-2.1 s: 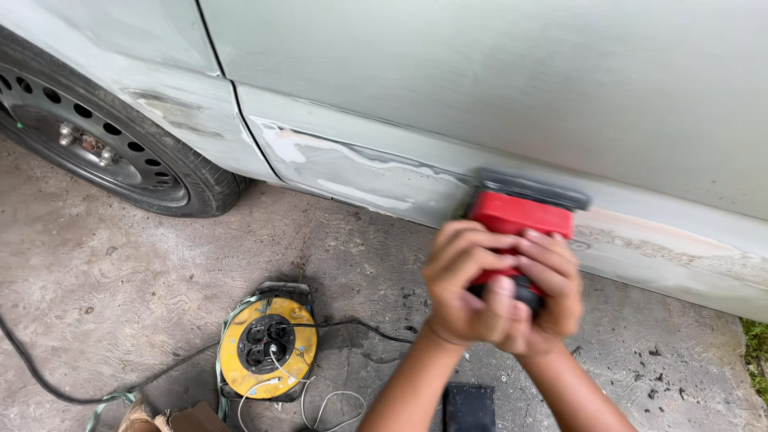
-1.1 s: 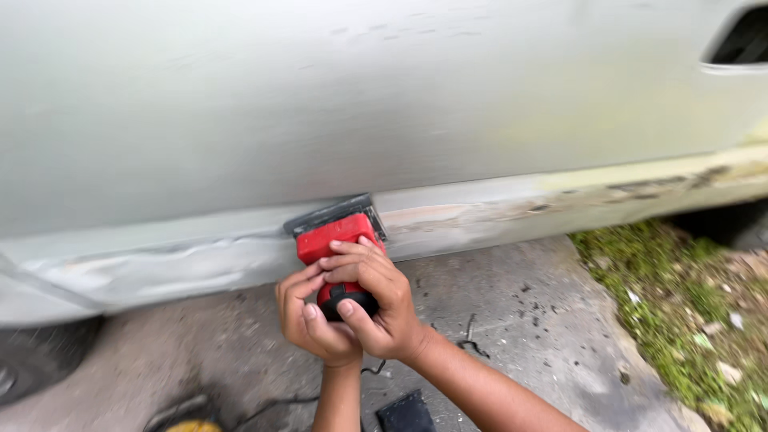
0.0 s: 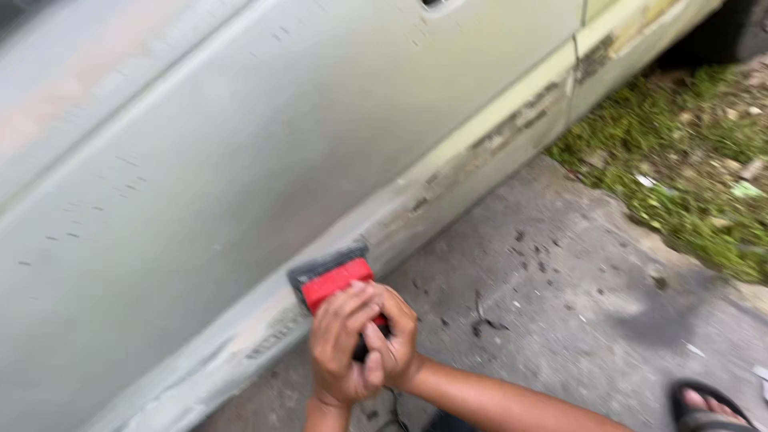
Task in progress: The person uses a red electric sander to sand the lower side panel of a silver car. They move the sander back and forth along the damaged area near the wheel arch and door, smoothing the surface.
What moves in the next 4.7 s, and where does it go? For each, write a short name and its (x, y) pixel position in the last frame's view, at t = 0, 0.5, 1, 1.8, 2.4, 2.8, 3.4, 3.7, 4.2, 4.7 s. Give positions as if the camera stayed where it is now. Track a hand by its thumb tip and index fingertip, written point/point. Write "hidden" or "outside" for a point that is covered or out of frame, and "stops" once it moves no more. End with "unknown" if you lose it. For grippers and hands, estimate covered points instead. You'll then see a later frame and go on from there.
red electric sander: (338, 288) (411, 230) (355, 262) (368, 257) (395, 239) (348, 265) (436, 225) (358, 267) (428, 222) (363, 250)
left hand: (370, 346)/(375, 305) (471, 267)/(468, 237) (402, 310)/(400, 279) (442, 315)/(418, 268) (465, 290)/(450, 249) (397, 326)/(394, 280) (497, 260)/(490, 231) (398, 321)/(393, 280) (489, 258)/(477, 225) (397, 308)/(391, 268)
right hand: (366, 320)/(354, 306) (454, 251)/(443, 255) (385, 296)/(377, 300) (423, 285)/(406, 280) (446, 272)/(431, 274) (392, 281)/(381, 286) (464, 239)/(451, 245) (382, 285)/(369, 284) (462, 234)/(452, 242) (385, 274)/(378, 276)

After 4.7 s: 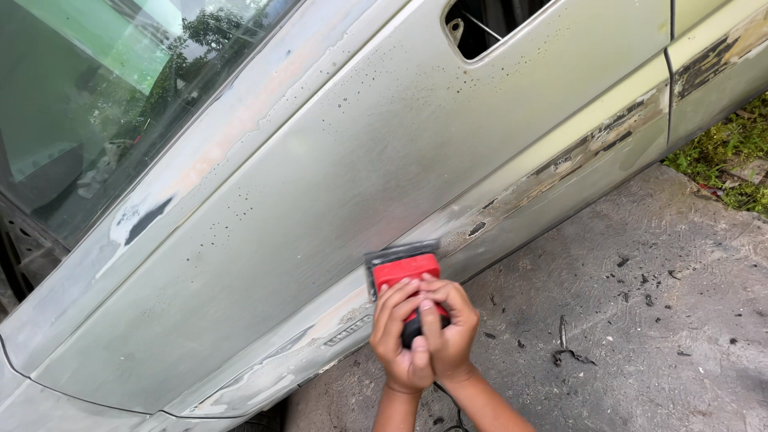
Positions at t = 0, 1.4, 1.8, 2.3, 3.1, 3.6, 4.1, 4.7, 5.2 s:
red electric sander: (407, 278) (374, 293) (453, 255) (426, 271) (471, 264) (434, 269) (411, 288) (488, 237) (376, 303)
left hand: (421, 335)/(428, 298) (357, 353)/(368, 324) (473, 305)/(474, 275) (434, 323)/(444, 292) (513, 287)/(518, 273) (481, 316)/(484, 295) (442, 327)/(453, 306) (542, 279)/(546, 253) (382, 355)/(392, 324)
right hand: (429, 300)/(424, 301) (360, 325)/(369, 328) (472, 277)/(474, 286) (438, 298)/(444, 306) (525, 285)/(519, 295) (501, 302)/(481, 288) (460, 318)/(445, 314) (555, 270)/(531, 265) (395, 332)/(393, 326)

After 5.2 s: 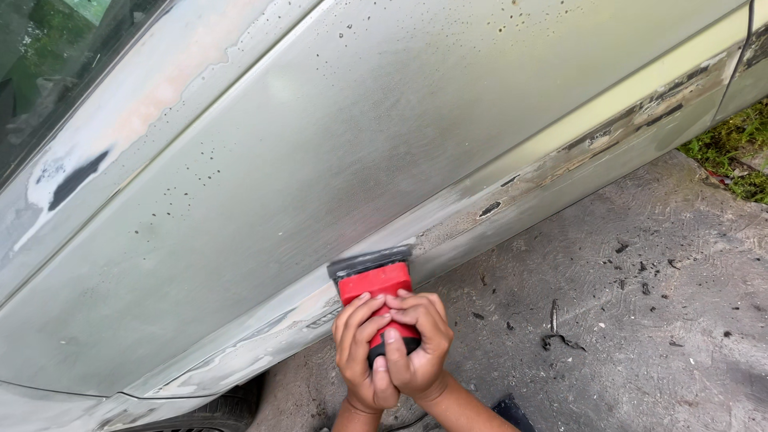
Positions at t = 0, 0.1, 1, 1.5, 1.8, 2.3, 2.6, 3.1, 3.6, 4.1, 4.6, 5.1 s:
red electric sander: (376, 292) (376, 292) (409, 265) (423, 274) (505, 228) (374, 305) (401, 289) (544, 212) (457, 259) (498, 246) stops
left hand: (382, 355)/(393, 317) (379, 356)/(389, 320) (385, 316)/(431, 304) (413, 284)/(440, 279) (498, 234)/(543, 254) (365, 306)/(390, 309) (396, 288)/(421, 292) (565, 243)/(546, 247) (475, 306)/(472, 302) (537, 281)/(530, 259) (531, 278)/(525, 252) (531, 279)/(528, 254)
right hand: (397, 328)/(394, 318) (390, 332)/(390, 323) (418, 300)/(427, 288) (420, 322)/(423, 307) (547, 244)/(533, 251) (363, 351)/(375, 335) (405, 324)/(410, 318) (616, 215)/(584, 226) (505, 267)/(504, 290) (556, 241)/(544, 264) (548, 235)/(542, 265) (548, 237)/(548, 266)

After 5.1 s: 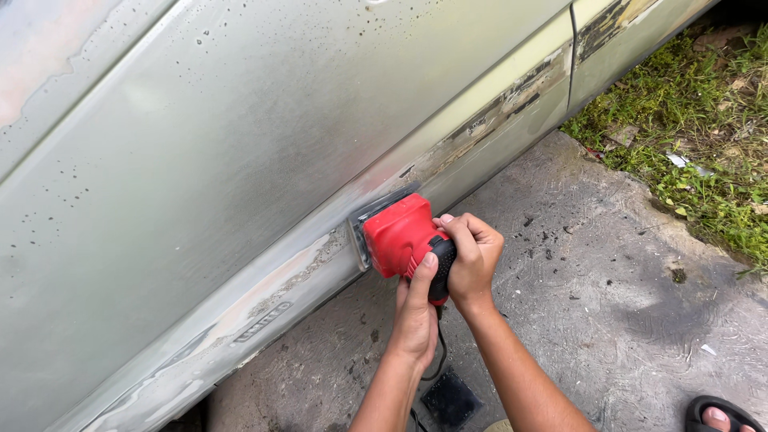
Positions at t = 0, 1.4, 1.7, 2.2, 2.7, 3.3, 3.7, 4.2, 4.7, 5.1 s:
red electric sander: (401, 238) (381, 250) (387, 250) (403, 241) (403, 241) (389, 254) (388, 256) (390, 256) (388, 255) (378, 260)
left hand: (430, 260)/(431, 238) (408, 272)/(418, 251) (409, 270)/(420, 248) (426, 262)/(434, 242) (423, 263)/(436, 239) (406, 276)/(422, 252) (408, 276)/(421, 250) (412, 275)/(424, 250) (410, 275)/(422, 251) (399, 281)/(412, 256)
right hand: (443, 220)/(445, 246) (424, 234)/(431, 260) (426, 232)/(435, 259) (443, 224)/(451, 252) (445, 227)/(450, 254) (427, 239)/(436, 266) (432, 240)/(431, 263) (429, 234)/(432, 262) (430, 235)/(435, 264) (420, 244)/(427, 272)

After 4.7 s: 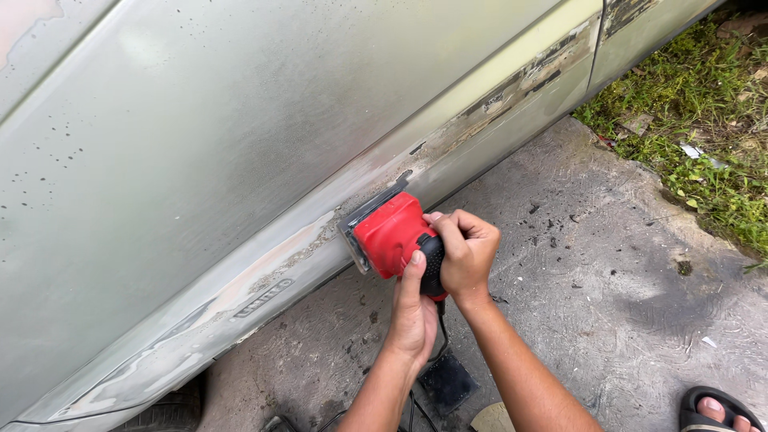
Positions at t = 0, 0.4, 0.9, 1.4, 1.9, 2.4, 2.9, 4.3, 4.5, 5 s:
red electric sander: (392, 234) (382, 238) (382, 239) (391, 231) (399, 225) (407, 220) (406, 219) (441, 163) (461, 155) (306, 262)
left hand: (416, 255)/(427, 231) (403, 261)/(417, 236) (406, 254)/(422, 237) (412, 255)/(425, 235) (418, 249)/(431, 230) (428, 243)/(440, 223) (424, 243)/(438, 223) (453, 189)/(478, 173) (488, 173)/(491, 172) (303, 283)/(336, 275)
right hand: (437, 215)/(442, 245) (427, 224)/(434, 253) (426, 220)/(431, 250) (438, 219)/(440, 246) (443, 213)/(446, 242) (453, 205)/(455, 237) (451, 206)/(452, 236) (491, 146)/(479, 177) (517, 134)/(503, 164) (314, 280)/(330, 291)

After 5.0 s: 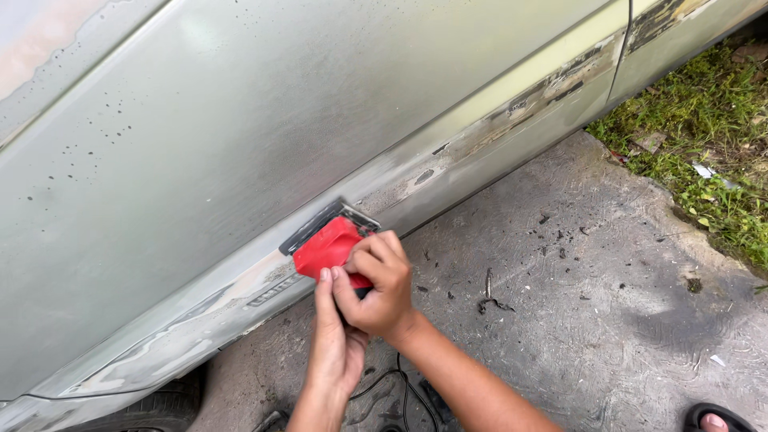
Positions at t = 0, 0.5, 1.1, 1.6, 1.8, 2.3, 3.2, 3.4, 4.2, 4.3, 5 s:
red electric sander: (332, 248) (453, 188) (331, 241) (405, 202) (453, 175) (348, 241) (400, 211) (342, 244) (456, 176) (440, 186) (347, 243)
left hand: (328, 269)/(358, 264) (474, 197)/(476, 210) (334, 272)/(364, 263) (425, 221)/(441, 222) (478, 184)/(489, 198) (356, 253)/(384, 261) (422, 226)/(431, 239) (347, 260)/(376, 261) (494, 186)/(492, 206) (477, 197)/(474, 213) (353, 263)/(376, 267)
right hand: (342, 264)/(356, 276) (496, 182)/(495, 207) (340, 249)/(353, 267) (432, 198)/(438, 222) (489, 162)/(492, 188) (373, 246)/(383, 271) (438, 208)/(441, 234) (364, 247)/(373, 272) (507, 164)/(507, 190) (490, 177)/(488, 202) (367, 245)/(376, 272)

